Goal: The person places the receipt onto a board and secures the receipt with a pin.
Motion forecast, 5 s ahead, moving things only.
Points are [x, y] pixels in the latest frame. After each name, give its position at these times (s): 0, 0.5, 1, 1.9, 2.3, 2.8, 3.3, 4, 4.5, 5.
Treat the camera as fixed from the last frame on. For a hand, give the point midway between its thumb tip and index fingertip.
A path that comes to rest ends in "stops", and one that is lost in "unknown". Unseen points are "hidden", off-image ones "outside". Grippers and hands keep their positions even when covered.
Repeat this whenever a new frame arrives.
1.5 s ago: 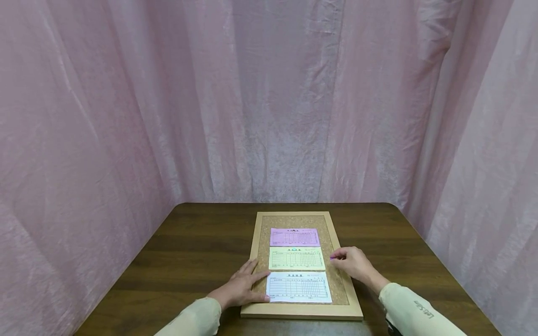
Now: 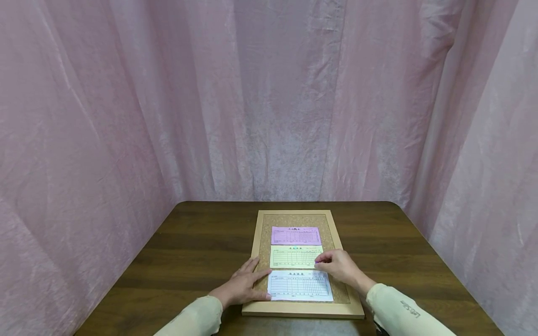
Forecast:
small blue push pin: [315, 263] [308, 267] [302, 269] [296, 270] stops
right hand: [312, 264] [304, 267] [298, 269] [293, 271] stops

